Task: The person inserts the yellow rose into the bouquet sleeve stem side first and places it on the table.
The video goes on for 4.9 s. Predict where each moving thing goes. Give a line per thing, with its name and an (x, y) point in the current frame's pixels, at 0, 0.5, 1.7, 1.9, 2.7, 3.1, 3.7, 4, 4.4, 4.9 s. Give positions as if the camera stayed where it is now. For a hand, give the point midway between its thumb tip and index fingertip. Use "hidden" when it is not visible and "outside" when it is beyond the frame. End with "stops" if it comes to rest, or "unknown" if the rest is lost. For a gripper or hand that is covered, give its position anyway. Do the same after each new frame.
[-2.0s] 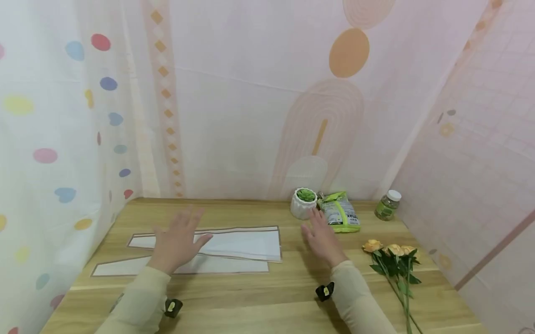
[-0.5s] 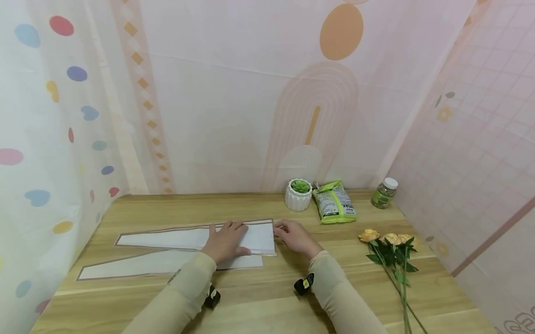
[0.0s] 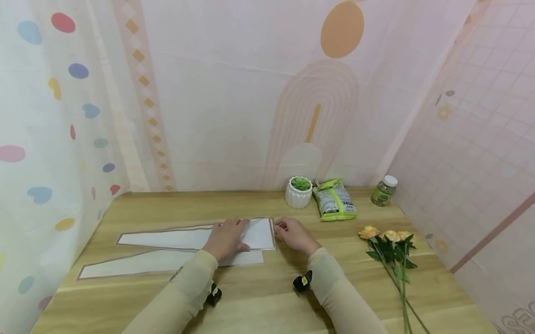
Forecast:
white bouquet sleeve with brown border: (201, 237) (201, 236) (201, 236) (202, 234) (200, 237) (199, 234) (206, 229) stops
left hand: (238, 234) (237, 233) (240, 233) (239, 233) (237, 229) (238, 231) (239, 229) (233, 225) (231, 223) (234, 228)
right hand: (262, 226) (259, 234) (257, 227) (257, 226) (255, 220) (253, 223) (253, 219) (251, 222) (255, 219) (251, 222)

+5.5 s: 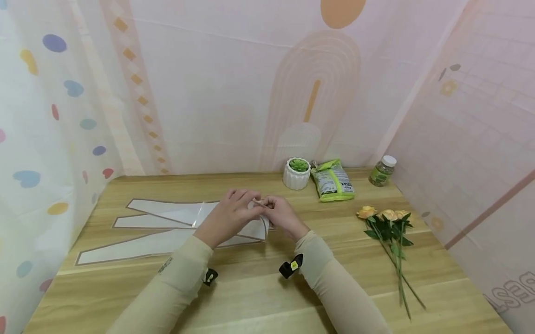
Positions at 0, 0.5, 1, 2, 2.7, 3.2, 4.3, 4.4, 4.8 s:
white bouquet sleeve with brown border: (203, 213) (194, 220) (196, 222) (196, 220) (200, 212) (196, 216) stops
left hand: (250, 213) (242, 223) (244, 220) (242, 212) (233, 214) stops
right hand: (246, 207) (248, 208) (244, 209) (245, 217) (248, 213) (241, 214) (259, 205) (265, 203) (295, 199)

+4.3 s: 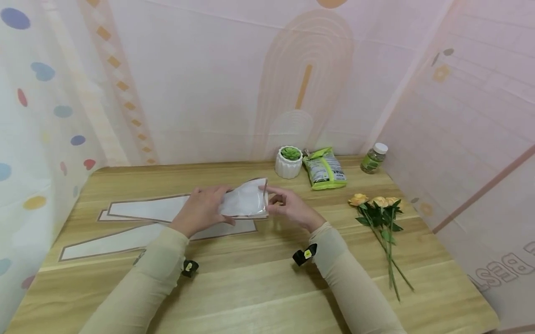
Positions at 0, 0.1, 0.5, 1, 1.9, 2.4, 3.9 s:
white bouquet sleeve with brown border: (186, 206) (185, 206) (185, 209) (189, 203) (201, 194) (199, 190) (186, 213)
left hand: (222, 205) (222, 205) (221, 208) (223, 208) (238, 203) (238, 196) (241, 203)
right hand: (251, 197) (257, 194) (288, 190) (253, 209) (247, 206) (240, 208) (238, 201)

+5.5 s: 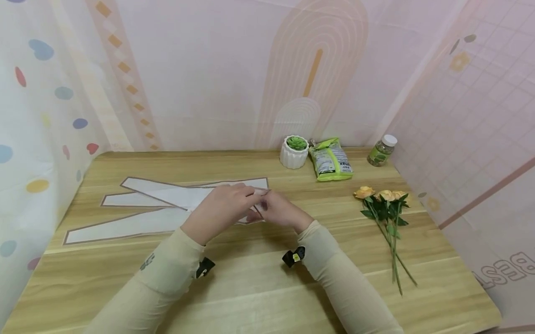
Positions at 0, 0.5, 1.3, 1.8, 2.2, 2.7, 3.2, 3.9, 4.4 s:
white bouquet sleeve with brown border: (192, 199) (198, 184) (192, 196) (190, 201) (191, 199) (191, 200) (185, 201) (170, 206) (168, 208)
left hand: (248, 204) (234, 200) (237, 199) (238, 205) (240, 203) (235, 198) (228, 195) (220, 197) (218, 197)
right hand: (234, 206) (234, 201) (234, 195) (230, 200) (230, 199) (235, 197) (259, 193) (355, 197) (376, 218)

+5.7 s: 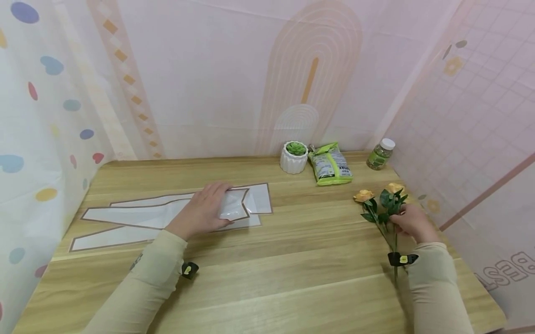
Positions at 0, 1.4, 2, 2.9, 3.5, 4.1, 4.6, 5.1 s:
yellow rose with stem: (393, 217) (403, 194) (399, 183) (381, 183) (362, 181) (338, 176) (327, 174) (318, 174)
right hand: (379, 219) (389, 183) (390, 175) (372, 174) (353, 173) (331, 168) (321, 164) (314, 163)

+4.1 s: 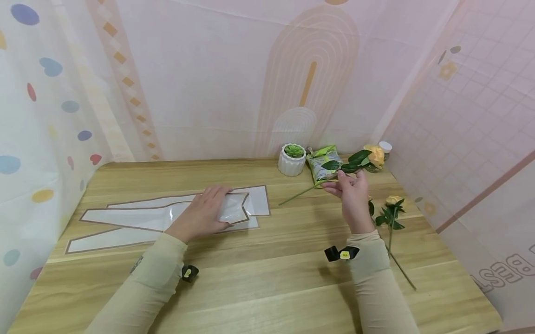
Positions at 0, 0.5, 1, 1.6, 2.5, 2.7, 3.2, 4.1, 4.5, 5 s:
yellow rose with stem: (336, 178) (325, 176) (316, 176) (302, 176) (285, 183) (286, 182) (277, 185) (257, 190) (253, 191) (249, 192)
left hand: (221, 206) (222, 205) (223, 205) (224, 204) (220, 201) (219, 199) (219, 197) (220, 195) stops
right hand: (329, 170) (319, 166) (312, 165) (298, 167) (280, 175) (280, 177) (271, 180) (255, 188) (249, 190) (243, 199)

